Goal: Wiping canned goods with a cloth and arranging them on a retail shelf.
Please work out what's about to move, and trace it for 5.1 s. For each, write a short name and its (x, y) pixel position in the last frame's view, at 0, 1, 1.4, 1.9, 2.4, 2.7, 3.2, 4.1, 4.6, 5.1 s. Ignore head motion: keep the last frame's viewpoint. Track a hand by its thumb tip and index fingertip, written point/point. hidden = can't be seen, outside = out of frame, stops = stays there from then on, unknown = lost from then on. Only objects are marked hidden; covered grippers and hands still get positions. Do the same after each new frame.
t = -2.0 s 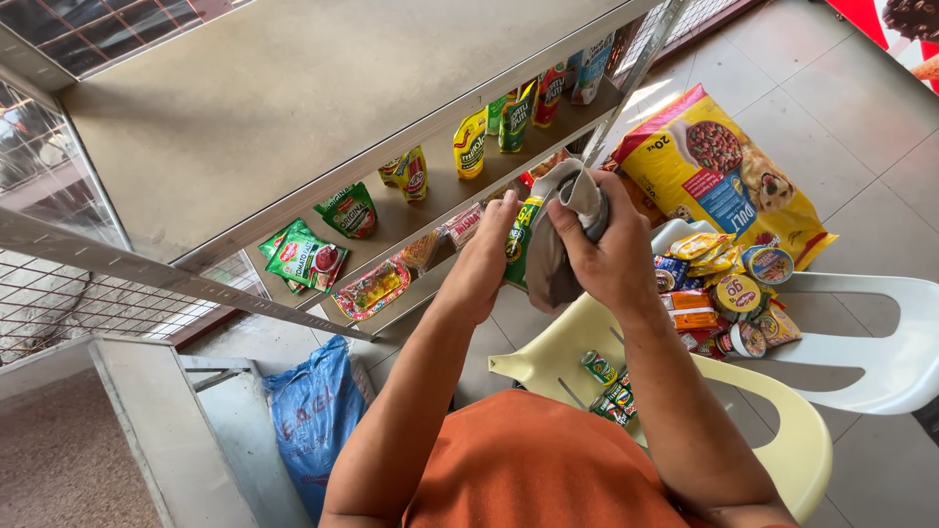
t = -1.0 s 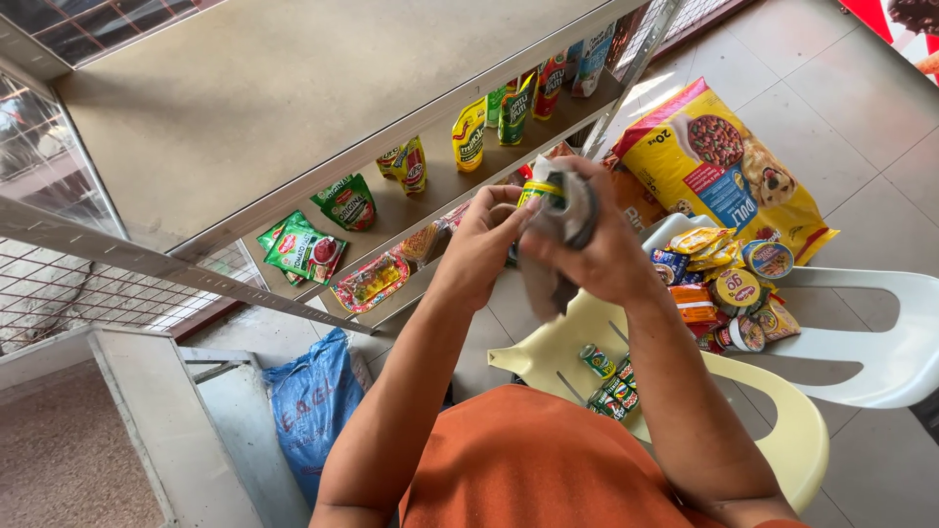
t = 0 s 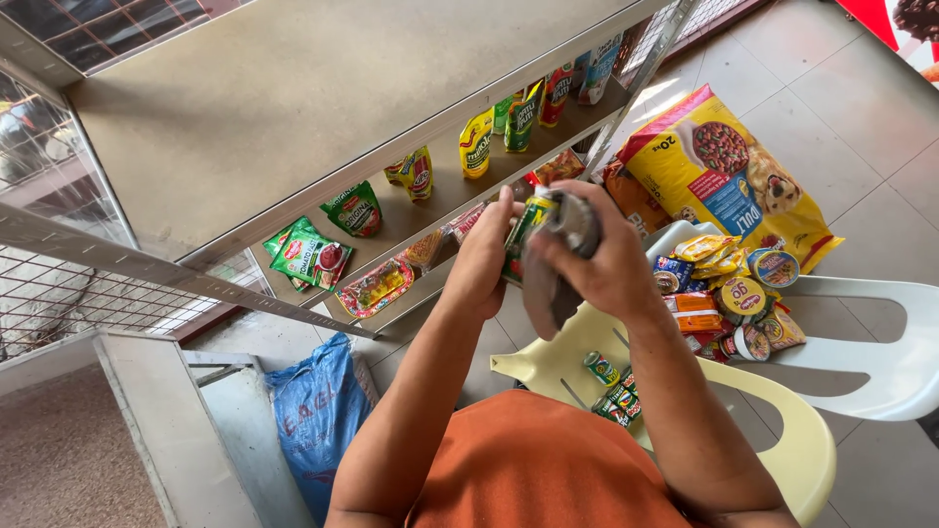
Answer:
green and yellow food can: (528, 235) (540, 240) (549, 253) (557, 247) (543, 253) (538, 250) (551, 244) stops
gray and white wiping cloth: (560, 255) (565, 254) (607, 216) (652, 202) (565, 257) (562, 261) (570, 251) (588, 251) (558, 269) (586, 262)
left hand: (509, 198)/(530, 211) (522, 190)/(545, 212) (588, 262)/(557, 203) (583, 281)/(574, 213) (575, 274)/(561, 220) (567, 275)/(558, 216) (564, 268)/(565, 207) (569, 279)/(557, 203) (558, 283)/(555, 212) (562, 284)/(563, 214)
right hand: (535, 254)/(556, 193) (545, 261)/(564, 189) (612, 197)/(617, 178) (695, 198)/(672, 186) (555, 270)/(558, 229) (558, 262)/(560, 237) (567, 247)/(571, 222) (608, 252)/(592, 218) (556, 263)/(554, 235) (581, 270)/(581, 247)

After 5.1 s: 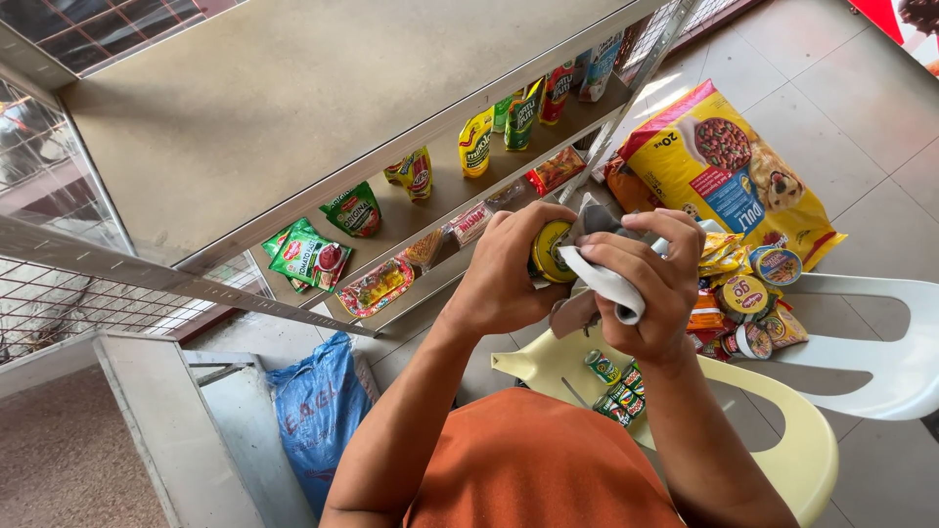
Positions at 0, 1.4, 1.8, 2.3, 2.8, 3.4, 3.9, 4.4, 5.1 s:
green and yellow food can: (552, 252) (549, 254) (551, 249) (557, 240) (537, 232) (509, 221) (537, 224) (529, 230) (553, 250)
gray and white wiping cloth: (594, 268) (567, 268) (576, 267) (608, 252) (578, 276) (640, 271) (563, 291) (574, 295) (637, 258)
left hand: (568, 288)/(570, 218) (564, 290)/(564, 201) (567, 283)/(565, 202) (567, 269)/(564, 200) (571, 275)/(555, 204) (491, 180)/(525, 183) (497, 184)/(550, 200) (489, 186)/(543, 202) (539, 206)/(564, 207)
right hand: (589, 277)/(589, 253) (570, 275)/(562, 228) (582, 261)/(563, 223) (633, 265)/(599, 218) (612, 304)/(571, 254) (656, 282)/(717, 259) (585, 328)/(570, 273) (579, 326)/(565, 278) (720, 279)/(645, 216)

